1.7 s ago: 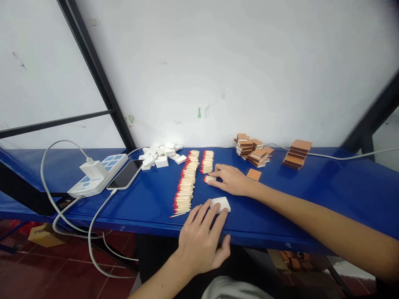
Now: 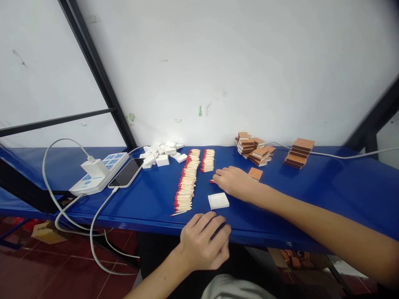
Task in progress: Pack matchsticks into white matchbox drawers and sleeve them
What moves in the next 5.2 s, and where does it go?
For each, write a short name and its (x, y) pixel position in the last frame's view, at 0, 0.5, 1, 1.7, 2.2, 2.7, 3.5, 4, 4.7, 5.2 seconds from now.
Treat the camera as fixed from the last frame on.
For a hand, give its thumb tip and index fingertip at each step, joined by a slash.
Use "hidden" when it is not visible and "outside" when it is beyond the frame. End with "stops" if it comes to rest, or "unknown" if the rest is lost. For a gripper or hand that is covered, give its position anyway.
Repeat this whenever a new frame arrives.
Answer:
bunch of red-tipped matchsticks: (215, 181) (215, 181) (217, 181) (220, 180) (218, 180) (215, 198) (219, 201) (221, 203) (223, 209) (223, 210)
single red-tipped matchstick: hidden hidden hidden (219, 182) (214, 192) (214, 192) (214, 192) (215, 190) (218, 192) (220, 188)
left hand: (223, 237)/(231, 229) (224, 237)/(231, 228) (224, 237)/(231, 228) (225, 237)/(231, 228) (224, 237)/(231, 229) (225, 234)/(230, 219) (226, 234)/(230, 219) (226, 235)/(230, 221) stops
right hand: (217, 182)/(219, 183) (219, 181)/(217, 181) (220, 183)/(221, 183) (221, 184)/(224, 184) (219, 185)/(226, 187) (217, 200)/(218, 202) (219, 202)/(225, 207) (218, 190)/(211, 192) (224, 191)/(220, 192) (219, 189)/(225, 190)

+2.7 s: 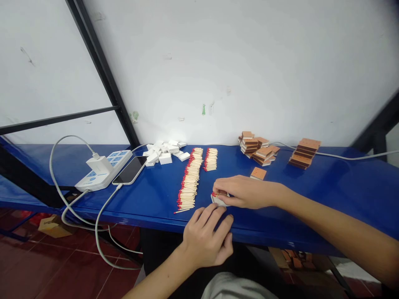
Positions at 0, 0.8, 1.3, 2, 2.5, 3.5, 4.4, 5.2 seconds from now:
white matchbox drawer: (221, 200) (221, 200) (224, 199) (226, 204) (226, 205) (231, 201) (231, 201) (222, 198)
bunch of red-tipped matchsticks: (218, 196) (222, 199) (224, 201) (226, 207) (226, 209) (230, 203) (230, 203) (222, 200)
single red-tipped matchstick: (217, 190) (217, 190) (218, 189) (221, 191) (223, 187) (226, 187) (231, 193) hidden
right hand: (220, 198)/(221, 201) (223, 200)/(228, 206) (221, 189)/(214, 191) (227, 189)/(223, 191) (222, 188)/(228, 189) (227, 187)/(230, 190) (235, 198)/(237, 200) (219, 197)/(225, 200)

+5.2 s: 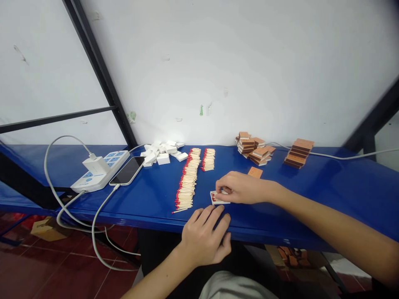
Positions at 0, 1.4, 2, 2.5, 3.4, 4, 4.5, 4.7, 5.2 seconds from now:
white matchbox drawer: (219, 198) (208, 185) (210, 184) (213, 187) stops
bunch of red-tipped matchsticks: (219, 199) (209, 189) (210, 188) (213, 191) stops
left hand: (227, 233)/(230, 216) (225, 231)/(229, 219) (227, 231)/(228, 212) (228, 231)/(226, 208) (228, 231)/(226, 207) (229, 233)/(227, 209) (226, 234)/(231, 220) stops
right hand: (216, 197)/(222, 199) (214, 189)/(208, 189) (214, 189)/(213, 189) (216, 195)/(204, 178) (220, 170)/(210, 167) (212, 172)/(207, 168) (211, 171)/(209, 172) (212, 172)/(210, 173) (213, 174)/(211, 175)

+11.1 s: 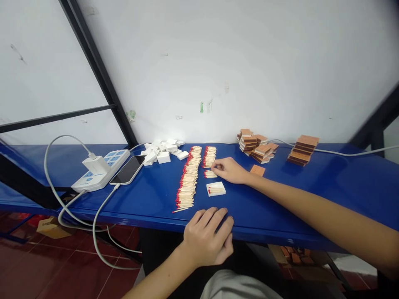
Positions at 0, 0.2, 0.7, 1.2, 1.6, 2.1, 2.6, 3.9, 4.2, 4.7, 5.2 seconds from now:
bunch of red-tipped matchsticks: (211, 174) (210, 175) (211, 175) (215, 177) (216, 177) (217, 177) (216, 176) (217, 176) (215, 177) (216, 188) (216, 189)
right hand: (214, 170)/(213, 174) (211, 173)/(212, 174) (212, 177)/(215, 176) (214, 178)/(220, 180) (218, 177)/(220, 178) (218, 177)/(221, 177) (219, 177)/(221, 177) (218, 177)/(223, 178) (217, 179)/(222, 180) (217, 187)/(220, 190) (220, 197)/(213, 188)

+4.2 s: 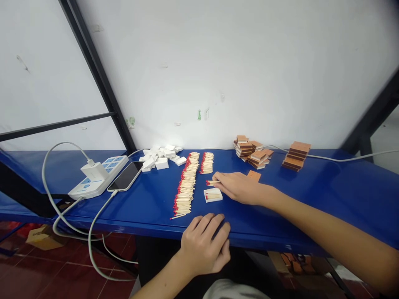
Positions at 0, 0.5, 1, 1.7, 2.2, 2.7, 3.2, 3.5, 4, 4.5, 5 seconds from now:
bunch of red-tipped matchsticks: (213, 183) (213, 194) (213, 195) (210, 197) (209, 194) stops
right hand: (214, 184)/(219, 186) (214, 193)/(217, 196) (217, 202)/(211, 194) (214, 203)/(209, 195) (213, 199)/(211, 197) (213, 200)/(208, 195) (213, 200)/(210, 196) (213, 200)/(213, 198) (212, 200)/(213, 199) (213, 199)/(210, 197) (213, 199)/(208, 197)

